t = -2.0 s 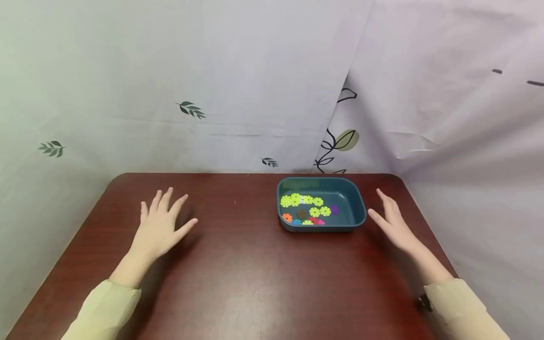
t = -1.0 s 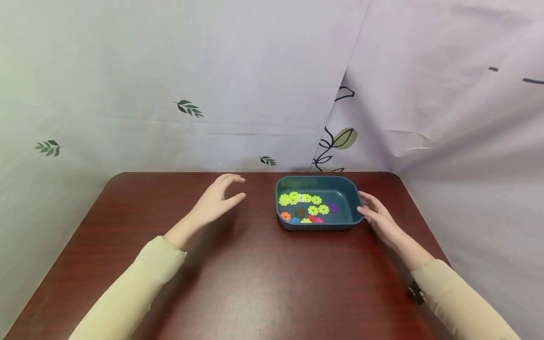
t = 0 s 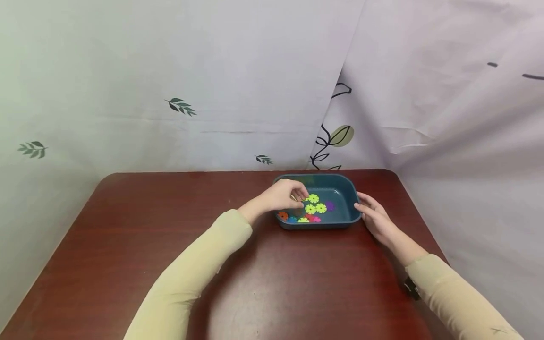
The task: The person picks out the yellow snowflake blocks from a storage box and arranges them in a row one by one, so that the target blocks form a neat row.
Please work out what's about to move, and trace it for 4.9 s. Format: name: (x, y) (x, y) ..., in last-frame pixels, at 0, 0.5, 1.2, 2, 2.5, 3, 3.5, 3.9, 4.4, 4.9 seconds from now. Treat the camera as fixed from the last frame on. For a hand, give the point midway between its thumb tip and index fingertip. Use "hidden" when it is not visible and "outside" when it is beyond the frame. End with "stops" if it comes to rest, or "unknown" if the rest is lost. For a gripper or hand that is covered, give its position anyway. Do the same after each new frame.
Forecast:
yellow snowflake block: (303, 221) (303, 221) (303, 221) (306, 211) (297, 189) (261, 184) (257, 199) stops
left hand: (302, 203) (304, 219) (299, 221) (305, 211) (291, 186) (255, 182) (251, 197) stops

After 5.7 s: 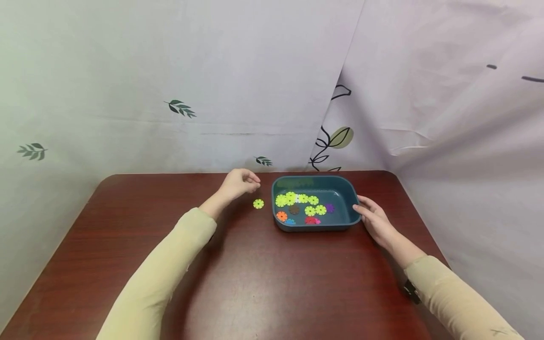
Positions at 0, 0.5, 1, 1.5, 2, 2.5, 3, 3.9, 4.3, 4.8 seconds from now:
left hand: (254, 185) (272, 174) (292, 185) (305, 198) (309, 207) (311, 211) stops

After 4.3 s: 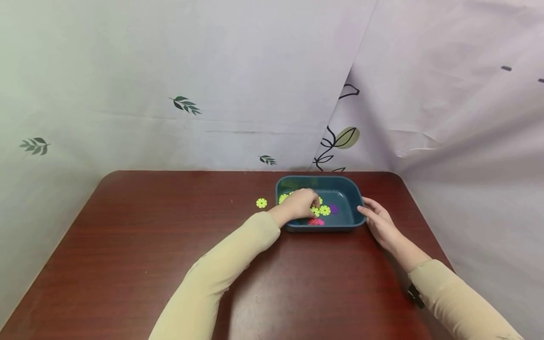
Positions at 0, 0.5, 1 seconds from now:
yellow snowflake block: (314, 212) (316, 212) (317, 197)
left hand: (316, 214) (317, 211) (316, 194)

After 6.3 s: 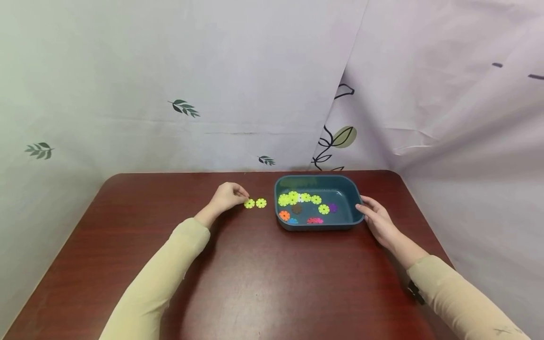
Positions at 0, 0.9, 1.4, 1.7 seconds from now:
left hand: (243, 199) (254, 179) (275, 175) (289, 179)

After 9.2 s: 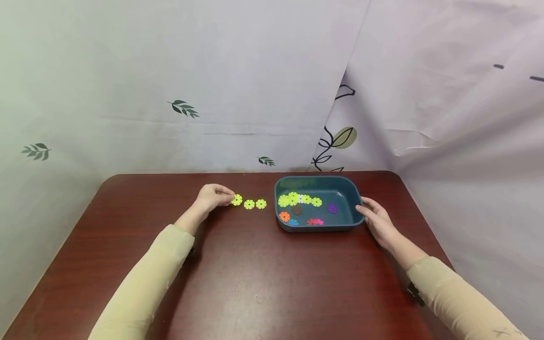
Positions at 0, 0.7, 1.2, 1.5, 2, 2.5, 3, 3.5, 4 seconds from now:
left hand: (229, 197) (229, 202) (229, 202) (229, 203) (229, 202) (229, 202) (231, 195) (246, 186) (265, 178)

